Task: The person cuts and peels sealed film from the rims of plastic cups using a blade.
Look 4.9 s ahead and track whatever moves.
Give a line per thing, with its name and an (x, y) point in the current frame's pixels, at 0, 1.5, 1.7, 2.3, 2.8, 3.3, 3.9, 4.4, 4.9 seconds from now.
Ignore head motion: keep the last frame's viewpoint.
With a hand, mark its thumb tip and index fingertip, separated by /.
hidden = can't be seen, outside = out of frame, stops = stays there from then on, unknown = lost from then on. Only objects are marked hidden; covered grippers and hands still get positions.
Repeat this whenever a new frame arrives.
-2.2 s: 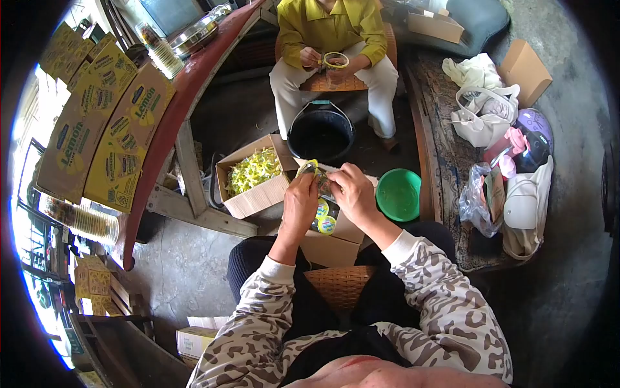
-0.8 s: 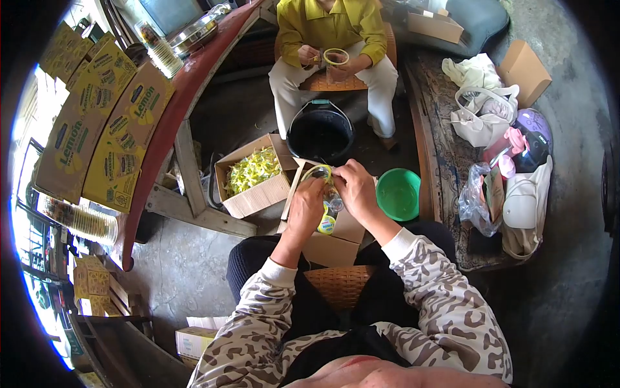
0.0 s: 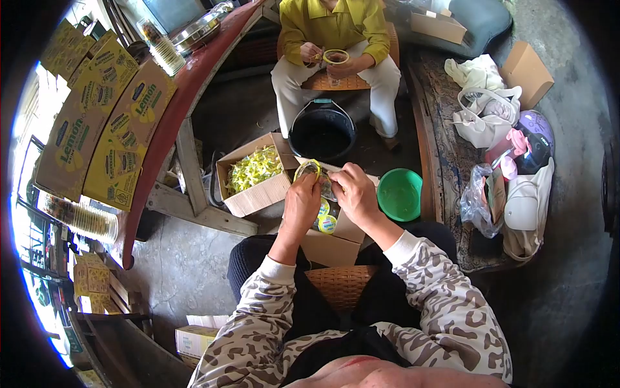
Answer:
clear plastic cup with yellow rim: (315, 178) (324, 177) (320, 175) (300, 167) (274, 154) (278, 148) stops
flat metal blade: (327, 171) (333, 162) (333, 160) (345, 167) (355, 192) (370, 199) (359, 178) (369, 199) (338, 159)
left hand: (320, 178)/(316, 183) (328, 184)/(328, 181) (319, 178)/(316, 178) (297, 162)/(291, 160) (284, 163)/(275, 161) (286, 158)/(277, 158) (279, 155)/(269, 153) (280, 153)/(270, 151) (281, 156)/(263, 135)
right hand: (335, 183)/(332, 176) (341, 175)/(342, 171) (343, 171)/(344, 168) (353, 173)/(352, 168) (356, 196)/(358, 193) (369, 205)/(372, 204) (357, 180)/(359, 176) (368, 198)/(372, 197) (338, 159)/(341, 153)

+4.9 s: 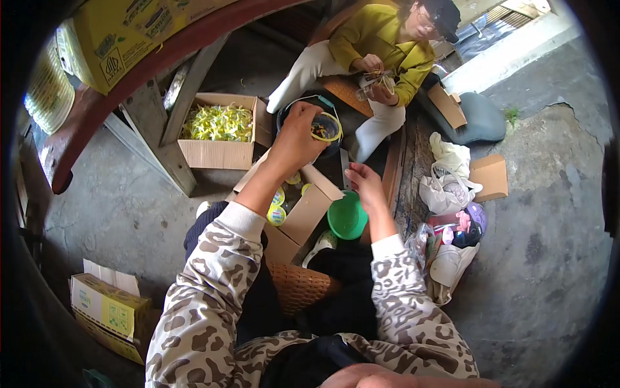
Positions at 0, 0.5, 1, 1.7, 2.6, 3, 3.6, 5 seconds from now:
clear plastic cup with yellow rim: (325, 129) (336, 144) (338, 154) (349, 167) (350, 168) (352, 170) (353, 177) (348, 175)
flat metal blade: (346, 169) (361, 181) (372, 172) (374, 173) (378, 171) (376, 174) (370, 180) (381, 173)
left hand: (325, 143)/(321, 112) (336, 159)/(340, 119) (342, 173)/(336, 141) (351, 185)/(352, 157) (360, 185)/(353, 161) (361, 190)/(355, 162) (355, 193)/(359, 164) (366, 182)/(357, 161)
right hand: (348, 169)/(349, 164) (364, 185)/(364, 180) (375, 180)/(376, 177) (381, 181)/(383, 177) (381, 182)/(386, 177) (375, 182)/(377, 178) (370, 184)/(371, 181) (387, 183)/(391, 179)

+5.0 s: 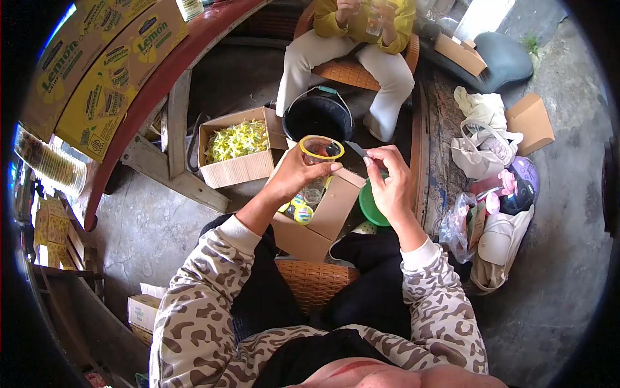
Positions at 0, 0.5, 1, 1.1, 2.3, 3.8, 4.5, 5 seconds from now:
flat metal blade: (357, 149) (355, 153) (351, 155) (351, 155) (347, 160) (329, 163) stops
left hand: (338, 165)/(330, 144) (344, 182)/(329, 146) (328, 167)/(312, 139) (328, 167)/(312, 139) (332, 168)/(318, 142) (317, 167)/(305, 143) (323, 170)/(309, 149) (322, 170)/(309, 151)
right hand: (369, 159)/(371, 153) (368, 162)/(367, 155) (368, 162)/(363, 156) (367, 164)/(361, 157) (363, 171)/(356, 162) (347, 178)/(343, 168) stops

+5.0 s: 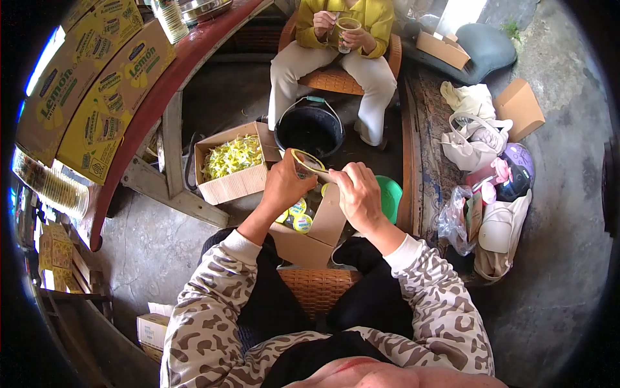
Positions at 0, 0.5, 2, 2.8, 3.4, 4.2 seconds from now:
clear plastic cup with yellow rim: (306, 167) (302, 158) (314, 168) (318, 162) (316, 168) (314, 164)
flat metal blade: (321, 172) (339, 157) (337, 158) (336, 160) (331, 167) (348, 150)
left hand: (313, 178)/(299, 160) (315, 171)/(303, 148) (330, 180)/(314, 158) (325, 179)/(315, 146) (323, 182)/(317, 160) (328, 183)/(322, 156)
right hand: (339, 182)/(334, 173) (355, 167)/(351, 161) (345, 173)/(346, 166) (349, 172)/(345, 162) (343, 175)/(340, 167) (353, 160)/(355, 157)

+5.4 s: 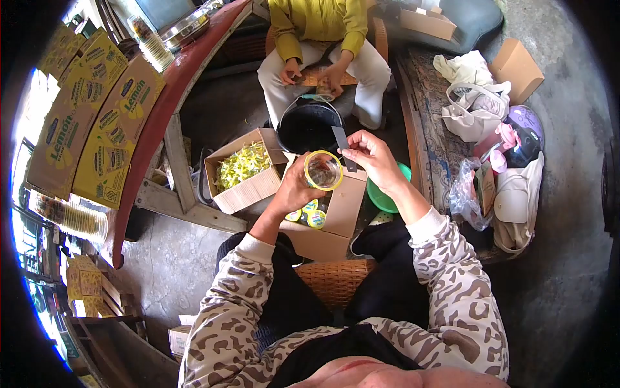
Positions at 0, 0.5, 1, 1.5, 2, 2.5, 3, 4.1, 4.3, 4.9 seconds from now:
clear plastic cup with yellow rim: (323, 172) (322, 175) (279, 162) (279, 149) (282, 134) (292, 124) (300, 141) hidden hidden (42, 199)
flat metal blade: (343, 145) (345, 138) (353, 134) (354, 134) (349, 137) (345, 144) (347, 145) (335, 152) stops
left hand: (325, 193)/(327, 160) (330, 191)/(328, 161) (307, 170)/(284, 144) (289, 145)/(274, 134) (287, 134)/(284, 132) (295, 134)/(284, 127) (299, 149)/(292, 138) unknown
right hand: (343, 151)/(345, 147) (346, 152)/(352, 146) (360, 142)/(363, 137) (360, 141)/(362, 136) (358, 144)/(360, 139) (355, 150)/(356, 144) (357, 151)/(357, 144) (347, 158)/(349, 151) (347, 160)/(348, 154) unknown

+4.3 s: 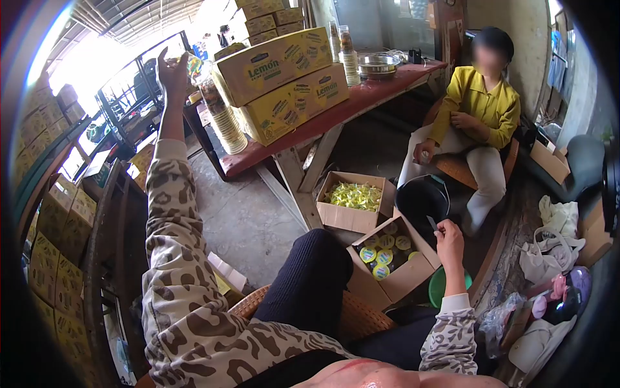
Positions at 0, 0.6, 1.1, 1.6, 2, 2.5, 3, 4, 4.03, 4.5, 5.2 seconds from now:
clear plastic cup with yellow rim: (189, 69) (206, 86) stops
flat metal blade: (432, 223) (432, 224) (433, 225) (430, 233) (414, 267) (415, 267) (414, 268) (415, 267) (415, 269) (430, 238) (428, 236)
plastic cup with yellow film lid: (381, 272) (381, 272) (381, 272) (381, 272) (381, 272) (381, 272) (380, 271) (407, 179) (407, 180) (410, 207) (413, 223)
left hand: (187, 54)/(168, 50) (217, 89)/(199, 82) (222, 94)/(198, 89) (386, 228)/(390, 220) (375, 271)/(384, 268) (379, 274)/(388, 266) (378, 276)/(385, 262) (385, 182)/(401, 181) (387, 184)/(404, 184) (400, 211)/(402, 202) (417, 222)/(417, 199)

